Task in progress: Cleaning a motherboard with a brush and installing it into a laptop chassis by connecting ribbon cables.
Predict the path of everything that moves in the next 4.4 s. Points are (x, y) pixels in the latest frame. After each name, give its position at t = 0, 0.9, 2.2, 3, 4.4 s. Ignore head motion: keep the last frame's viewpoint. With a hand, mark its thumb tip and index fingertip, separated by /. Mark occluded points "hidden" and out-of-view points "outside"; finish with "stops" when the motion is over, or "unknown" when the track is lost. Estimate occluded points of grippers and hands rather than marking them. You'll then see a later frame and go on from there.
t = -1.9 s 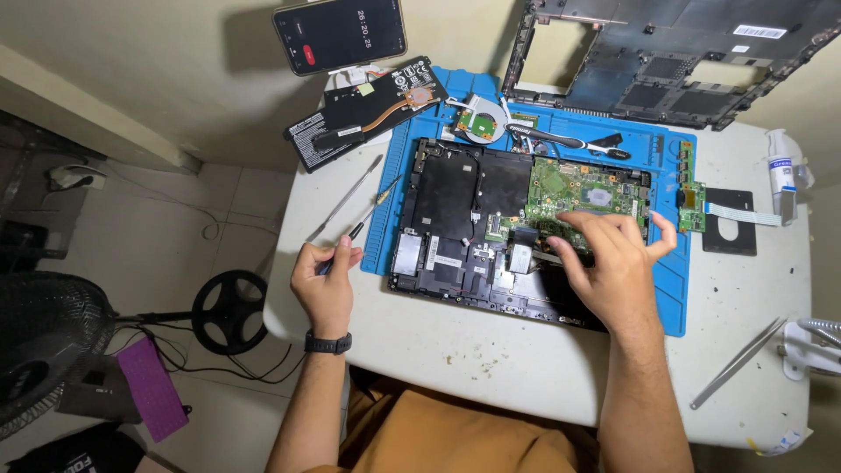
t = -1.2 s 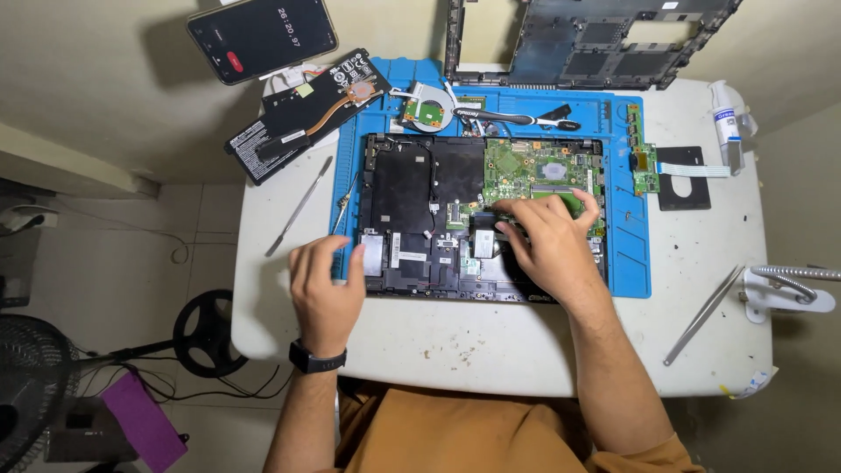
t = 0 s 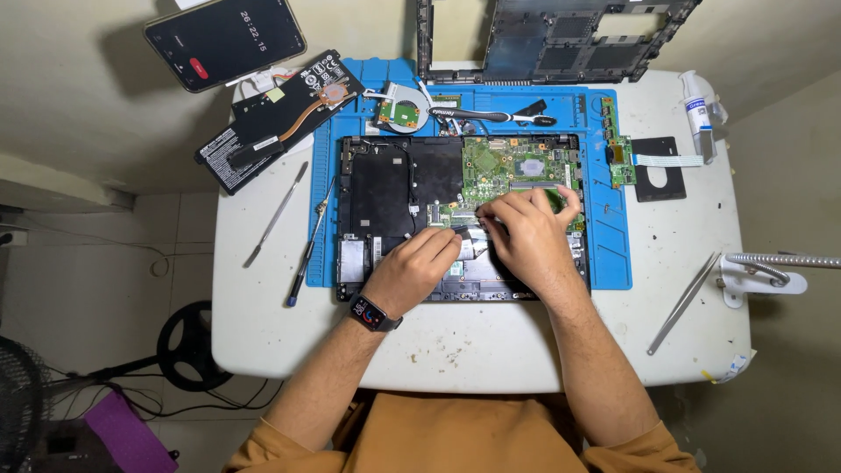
left hand: (448, 244)/(456, 244) (448, 250)/(454, 248) (449, 231)/(462, 236) (453, 229)/(458, 233) (463, 260)/(463, 235)
right hand: (487, 221)/(485, 214) (466, 224)/(461, 218) (487, 212)/(488, 213) (468, 237)/(475, 220) (478, 215)/(478, 211)

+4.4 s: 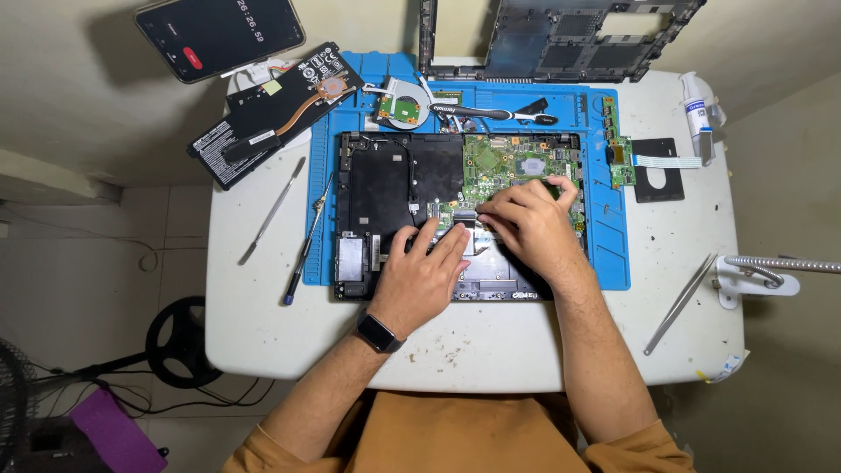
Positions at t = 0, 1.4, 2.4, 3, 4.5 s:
left hand: (467, 260)/(466, 236) (465, 262)/(462, 240) (468, 264)/(461, 240) (479, 278)/(470, 236) (483, 212)/(487, 182)
right hand: (482, 216)/(482, 211) (480, 206)/(478, 205) (456, 220)/(458, 212) (513, 193)/(512, 194) (489, 230)/(493, 218)

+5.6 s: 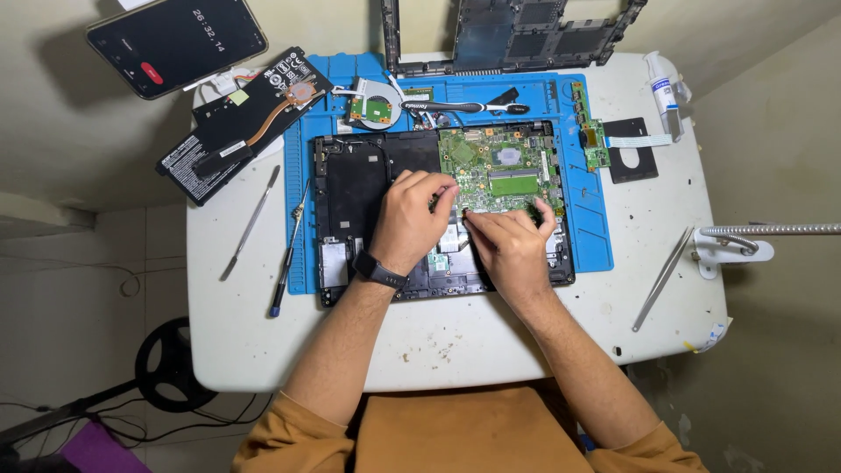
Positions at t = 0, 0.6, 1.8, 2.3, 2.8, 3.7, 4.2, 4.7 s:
left hand: (453, 189)/(454, 188) (449, 188)/(449, 188) (458, 206)/(463, 203) (453, 212)/(461, 214) (450, 217)/(460, 217) (479, 233)/(484, 230) (488, 232)/(499, 229) (490, 232)/(493, 224)
right hand: (471, 221)/(466, 219) (470, 221)/(464, 218) (465, 226)/(497, 194) (465, 225)/(502, 192) (502, 236)/(520, 216) (505, 223)/(503, 221) (508, 220)/(507, 218) (506, 205)/(508, 202)

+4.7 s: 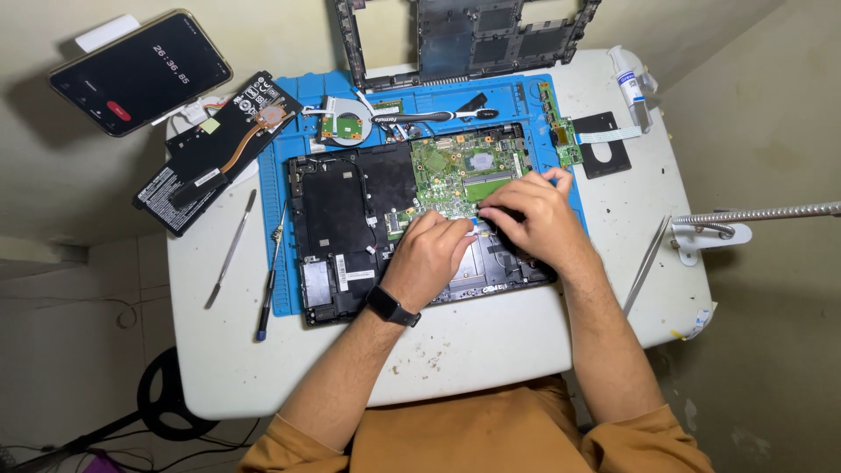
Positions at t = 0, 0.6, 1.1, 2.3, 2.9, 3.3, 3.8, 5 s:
right hand: (483, 209)/(484, 206) (486, 217)/(482, 212) (481, 237)/(481, 226) (483, 225)/(482, 230) stops

